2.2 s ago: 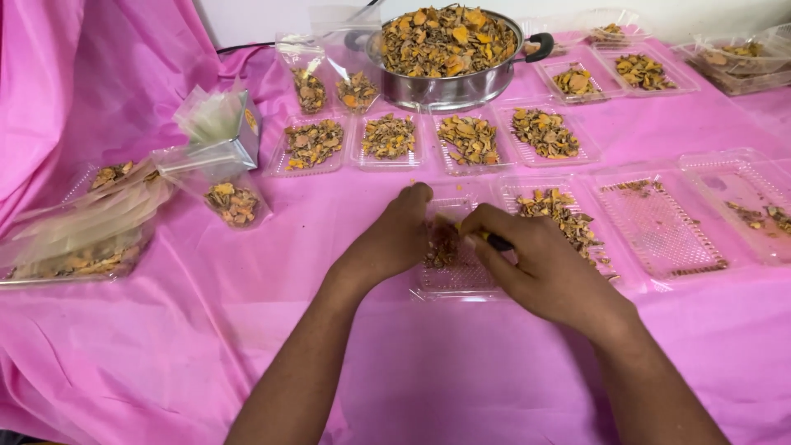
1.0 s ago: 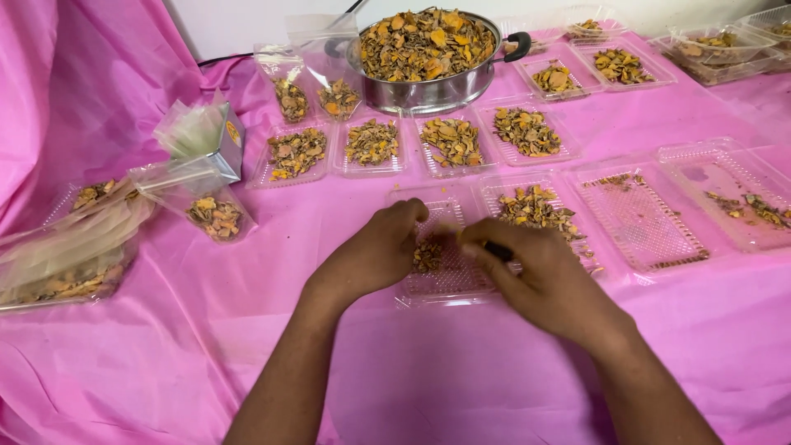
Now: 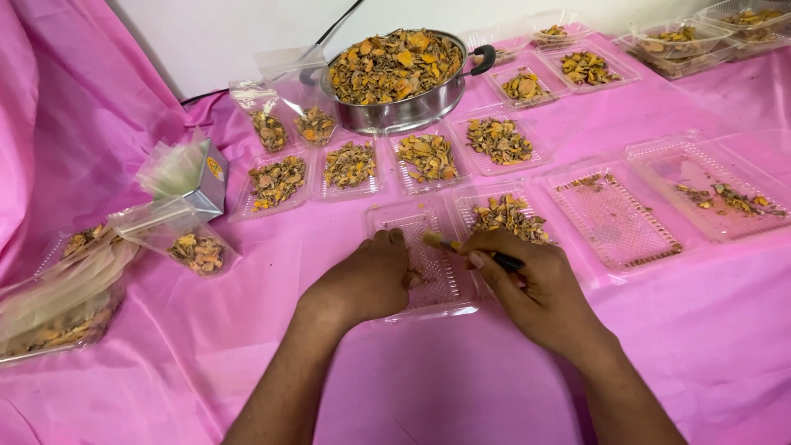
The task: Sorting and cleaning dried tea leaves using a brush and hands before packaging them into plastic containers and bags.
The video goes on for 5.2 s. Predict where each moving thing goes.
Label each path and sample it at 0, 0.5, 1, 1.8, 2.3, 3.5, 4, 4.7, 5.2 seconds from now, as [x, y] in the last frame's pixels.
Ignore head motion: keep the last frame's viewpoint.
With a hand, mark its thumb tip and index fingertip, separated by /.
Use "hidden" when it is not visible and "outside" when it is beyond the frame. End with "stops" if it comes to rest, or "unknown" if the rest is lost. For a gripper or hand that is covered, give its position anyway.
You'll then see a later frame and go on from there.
yellow-handled paintbrush: [473, 252] [466, 251] [505, 239] [507, 237] [498, 228] [459, 264] [447, 276] [445, 269] [650, 203]
clear clamshell container with dried leaves: [463, 247] [459, 251] [467, 265] [465, 254] [458, 254] stops
left hand: [409, 286]/[399, 250] [382, 275]/[366, 266] [390, 257]/[383, 229] [411, 274]/[389, 257] [408, 274]/[400, 254] [381, 221]/[376, 235] [375, 221]/[378, 229] [383, 218]/[384, 229] [513, 216]/[527, 226]
right hand: [474, 252]/[456, 248] [469, 257]/[451, 253] [510, 248]/[491, 241] [511, 245]/[490, 238] [498, 240]/[480, 233] [479, 284]/[460, 260] [466, 307]/[447, 278] [469, 288]/[448, 266] [689, 213]/[669, 195]

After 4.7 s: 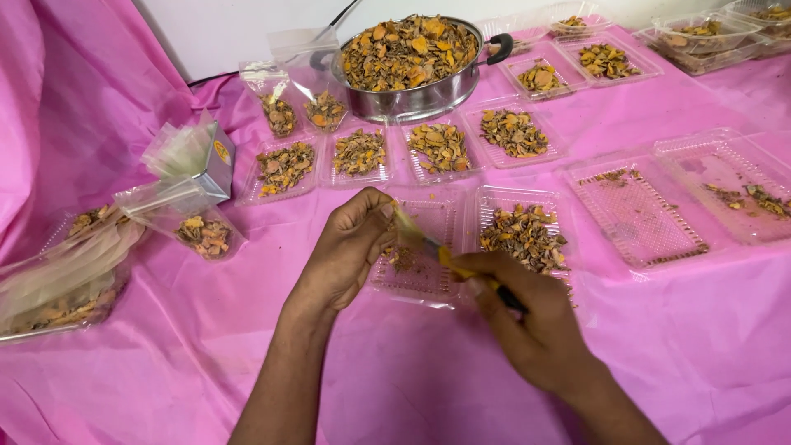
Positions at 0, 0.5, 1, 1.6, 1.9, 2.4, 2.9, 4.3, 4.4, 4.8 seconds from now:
yellow-handled paintbrush: [457, 263] [676, 202] [575, 236] [423, 244] [425, 237] [424, 214] [411, 212] [424, 211] [418, 226] [419, 237]
left hand: [393, 210]/[394, 221] [526, 212]/[540, 223] [393, 203]/[407, 203] [368, 225]/[361, 241] [367, 230]/[350, 240] [364, 232]/[347, 240] [353, 237]/[351, 240] [376, 237]/[380, 251] [376, 236]/[380, 251] [376, 232]/[347, 248]
right hand: [482, 284]/[460, 260] [719, 213]/[697, 194] [591, 251]/[564, 234] [430, 237]/[417, 240] [436, 221]/[425, 230] [426, 202]/[417, 217] [411, 197]/[406, 216] [431, 192]/[420, 204] [431, 198]/[420, 212] [426, 219]/[413, 234]

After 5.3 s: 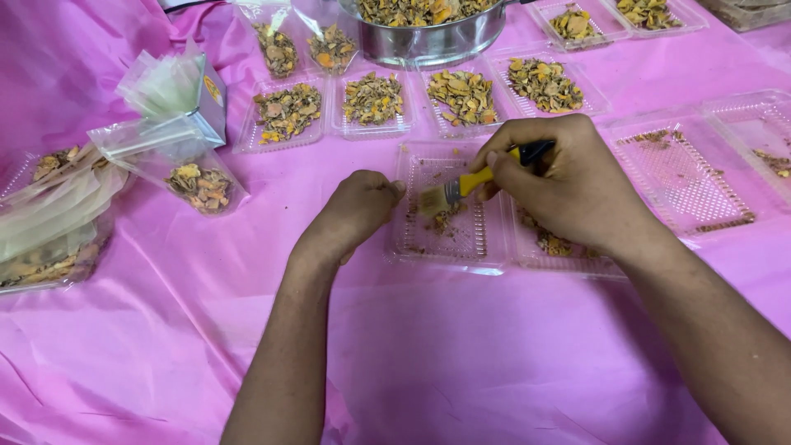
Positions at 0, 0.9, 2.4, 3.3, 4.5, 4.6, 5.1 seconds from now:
yellow-handled paintbrush: [480, 177] [477, 218] [608, 175] [607, 177] [612, 179] [576, 178] [495, 232]
left hand: [401, 185]/[372, 201] [398, 186]/[374, 202] [432, 218]/[427, 220] [456, 222]/[461, 173] [428, 156]/[423, 165] [416, 155]/[418, 164] [407, 161]/[414, 171]
right hand: [486, 156]/[467, 175] [492, 199]/[470, 207] [619, 196]/[602, 182] [617, 197]/[600, 183] [642, 201]/[632, 173] [607, 212]/[593, 181] [532, 258]/[514, 227]

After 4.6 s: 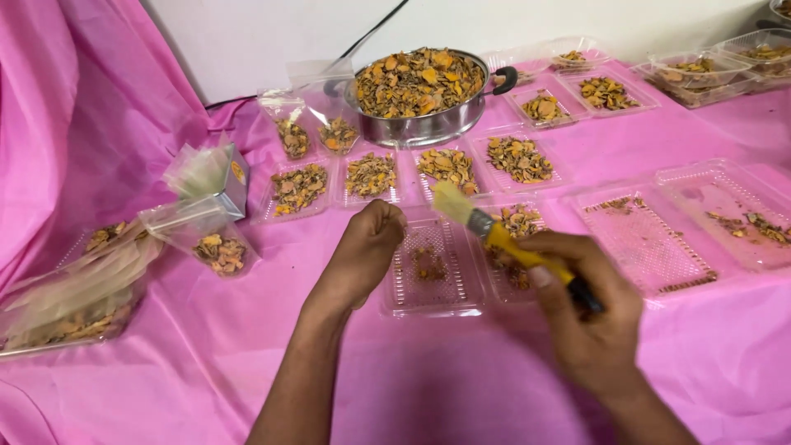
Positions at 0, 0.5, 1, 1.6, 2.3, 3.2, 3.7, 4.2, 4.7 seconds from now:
yellow-handled paintbrush: [513, 245] [457, 289] [496, 269] [645, 232] [469, 233] [433, 251] [440, 268] [402, 236] [377, 278]
left hand: [398, 225]/[397, 233] [392, 230]/[397, 237] [416, 229]/[418, 247] [518, 226]/[489, 237] [380, 243]/[368, 240] [365, 240]/[361, 251] [363, 240]/[360, 251] [338, 239]/[340, 246] [332, 239]/[328, 242]
right hand: [536, 271]/[527, 246] [486, 310]/[473, 285] [517, 293]/[501, 272] [676, 237]/[660, 230] [485, 252]/[471, 229] [436, 266]/[413, 260] [439, 282]/[431, 289] [401, 241]/[398, 237] [379, 324]/[369, 301]

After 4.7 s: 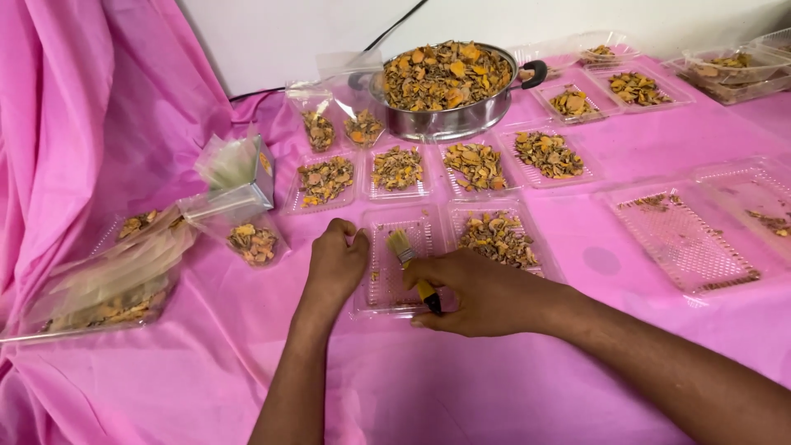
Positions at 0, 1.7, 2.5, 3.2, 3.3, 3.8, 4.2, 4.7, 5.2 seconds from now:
yellow-handled paintbrush: [415, 272] [431, 273] stops
empty clear zip bag: hidden [442, 236] [555, 215] [483, 289] [489, 288] [549, 259] [515, 264] [508, 266] [505, 262]
left hand: [364, 232]/[358, 235] [425, 323]/[442, 317] [516, 193]/[536, 209] [547, 330]/[553, 361] [551, 330]/[554, 360] [632, 282]/[588, 322] [583, 295]/[581, 314] [527, 297]/[500, 336] [514, 282]/[514, 270]
right hand: [419, 318]/[409, 295] [615, 235]/[515, 230] [633, 217]/[619, 209] [524, 362]/[525, 271] [539, 348]/[530, 271] [645, 290]/[595, 257] [569, 326]/[550, 275] [582, 293]/[580, 274] [578, 276]/[539, 251]

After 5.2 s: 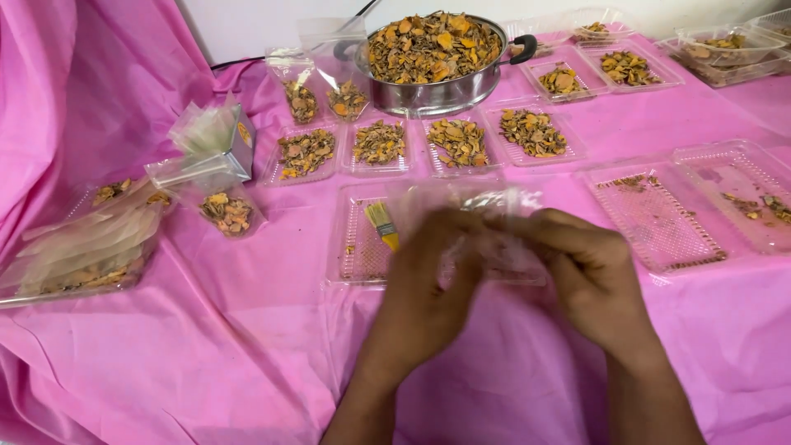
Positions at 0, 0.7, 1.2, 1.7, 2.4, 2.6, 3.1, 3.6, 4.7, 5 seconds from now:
empty clear zip bag: [470, 229] [498, 229] [493, 236] [488, 255] [483, 219] [493, 208] [451, 199] [439, 203] [431, 196] [427, 198]
left hand: [474, 245]/[477, 235] [433, 239]/[432, 255] [420, 252]/[427, 249] [437, 280]/[429, 290] [524, 278]/[502, 159] [514, 240]/[495, 194] [471, 226]/[451, 209] [463, 233]/[442, 188] [445, 229]/[414, 179] [438, 227]/[407, 176]
right hand: [543, 245]/[506, 219] [557, 233]/[532, 213] [557, 241]/[537, 221] [531, 270]/[500, 251] [523, 221]/[496, 207] [507, 216]/[479, 207] [492, 198]/[466, 188] [484, 223]/[434, 196] [473, 239]/[464, 212] [472, 232]/[467, 212]

